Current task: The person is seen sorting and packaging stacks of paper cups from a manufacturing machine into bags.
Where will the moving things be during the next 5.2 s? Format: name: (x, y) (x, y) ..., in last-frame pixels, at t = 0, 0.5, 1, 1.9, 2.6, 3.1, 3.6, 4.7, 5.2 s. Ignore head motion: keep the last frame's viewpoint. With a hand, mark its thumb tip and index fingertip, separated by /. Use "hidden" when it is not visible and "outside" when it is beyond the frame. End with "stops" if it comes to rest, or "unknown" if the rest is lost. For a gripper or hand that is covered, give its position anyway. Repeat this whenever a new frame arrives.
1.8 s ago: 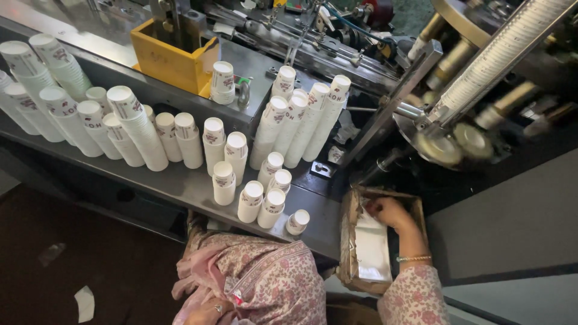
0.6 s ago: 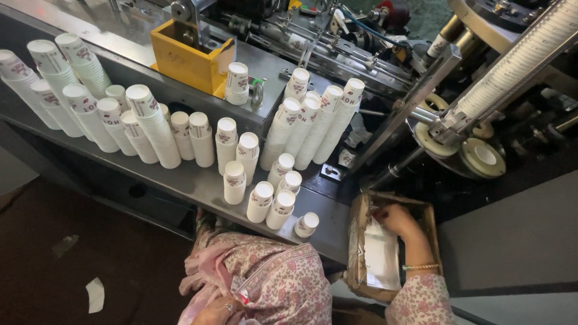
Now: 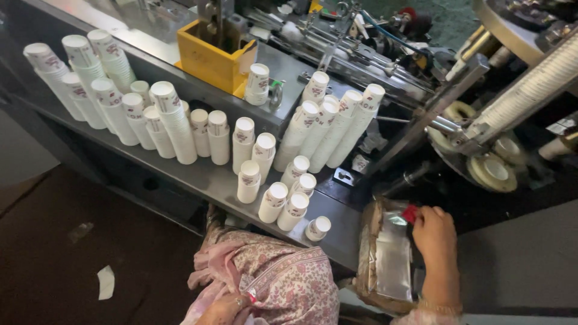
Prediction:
small red wrapper: (411, 214) (248, 299) (244, 309) hidden (240, 297) stops
left hand: (247, 310)/(251, 305) (247, 309)/(250, 301) (241, 309)/(234, 304) (242, 304)/(236, 296) (235, 305)/(230, 306) (231, 301)/(227, 306) (233, 306)/(231, 312) (233, 306)/(228, 307) (228, 301)/(228, 305)
right hand: (420, 217)/(420, 211) (259, 303)/(257, 296) (252, 297)/(243, 303) (253, 298)/(242, 296) (251, 292)/(246, 292) (246, 294)/(239, 300) (246, 295)/(239, 299) (245, 298)/(239, 295) (245, 301)/(236, 300)

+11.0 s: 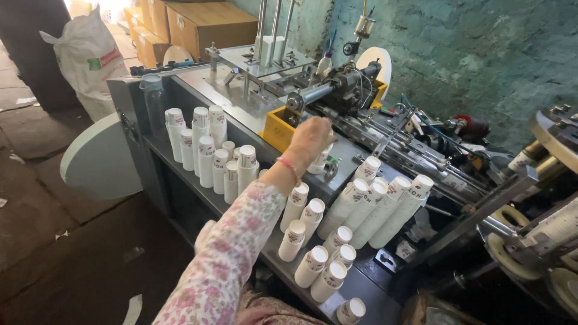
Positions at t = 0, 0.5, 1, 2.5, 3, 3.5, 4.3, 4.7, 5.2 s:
single paper cup: hidden outside outside (413, 285) stops
long stack of paper cups: hidden hidden hidden hidden outside outside (454, 307) (402, 303) (390, 304)

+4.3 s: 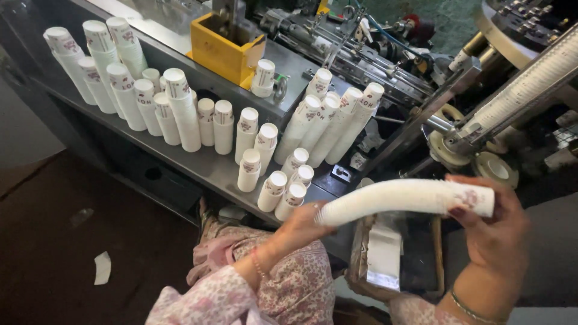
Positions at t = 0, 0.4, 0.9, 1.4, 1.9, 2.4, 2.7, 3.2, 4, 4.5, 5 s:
long stack of paper cups: (406, 197) (360, 203) (349, 207) (358, 206) (350, 207) (328, 225) (323, 214) (326, 209) (310, 214) (310, 214) (302, 226)
short stack of paper cups: hidden hidden hidden hidden hidden hidden hidden hidden (364, 212) (329, 213) (329, 213)
left hand: (335, 230)/(332, 208) (326, 232)/(323, 210) (297, 233)/(296, 231) (309, 226)/(305, 235) (318, 223)/(316, 239) (297, 232)/(294, 236) (287, 230)/(287, 232) (311, 223)/(303, 236) (307, 241)/(296, 246) (288, 228)/(289, 225) (300, 237)/(294, 222)
right hand: (451, 205)/(461, 185) (370, 213)/(376, 183) (325, 224)/(336, 200) (328, 224)/(337, 209) (326, 221)/(333, 206) (309, 235)/(318, 223) (302, 230)/(317, 219) (325, 221)/(333, 206) (352, 225)/(366, 209) (350, 229)/(360, 214) (290, 248)/(298, 240)

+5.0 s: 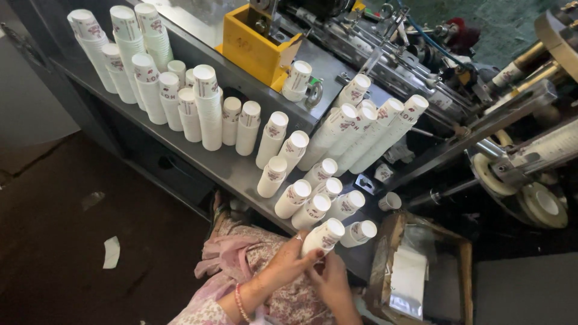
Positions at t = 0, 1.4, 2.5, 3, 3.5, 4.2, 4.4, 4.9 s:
long stack of paper cups: (322, 238) (332, 259) (342, 270) (354, 281) (371, 285) (333, 226) (329, 207) (329, 207)
left hand: (321, 252)/(314, 233) (314, 281)/(307, 245) (310, 285)/(312, 252) (320, 290)/(317, 252) (316, 282)/(316, 246) (305, 252)/(307, 247) (307, 248)/(311, 245) (324, 240)/(329, 236)
right hand: (308, 259)/(315, 251) (333, 269)/(339, 247) (344, 272)/(348, 247) (352, 279)/(356, 250) (362, 277)/(367, 248) (321, 238)/(337, 224) (335, 241)/(345, 228) (354, 238)/(373, 219)

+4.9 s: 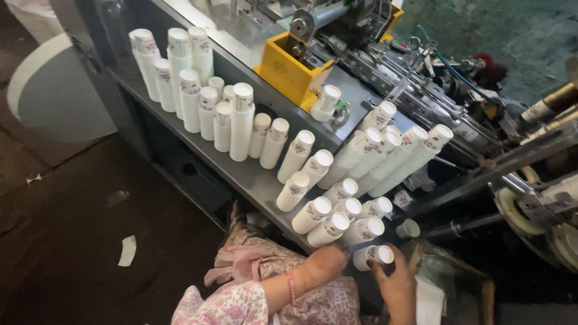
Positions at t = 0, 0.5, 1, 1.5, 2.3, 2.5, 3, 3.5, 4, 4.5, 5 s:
stack of paper cups: (316, 167) (316, 167) (300, 176) (281, 190) (359, 249) (359, 246) (361, 246) (363, 247) (379, 256) (349, 252) (353, 248)
left hand: (340, 262)/(345, 259) (286, 205)/(287, 196) (281, 203)/(284, 194) (277, 214)/(278, 198) (333, 263)/(327, 261) (334, 258)/(329, 258) (346, 257)/(340, 268) (348, 258)/(347, 274) (348, 267)/(346, 261) (339, 239)/(337, 235) (343, 237)/(338, 237)
right hand: (371, 263)/(392, 246) (326, 182)/(336, 168) (306, 166)/(320, 160) (282, 188)/(296, 177) (359, 256)/(376, 236) (359, 255)/(375, 235) (359, 255)/(378, 236) (362, 253)/(381, 237) (380, 264)/(400, 250) (351, 261)/(364, 242) (355, 260)/(366, 242)

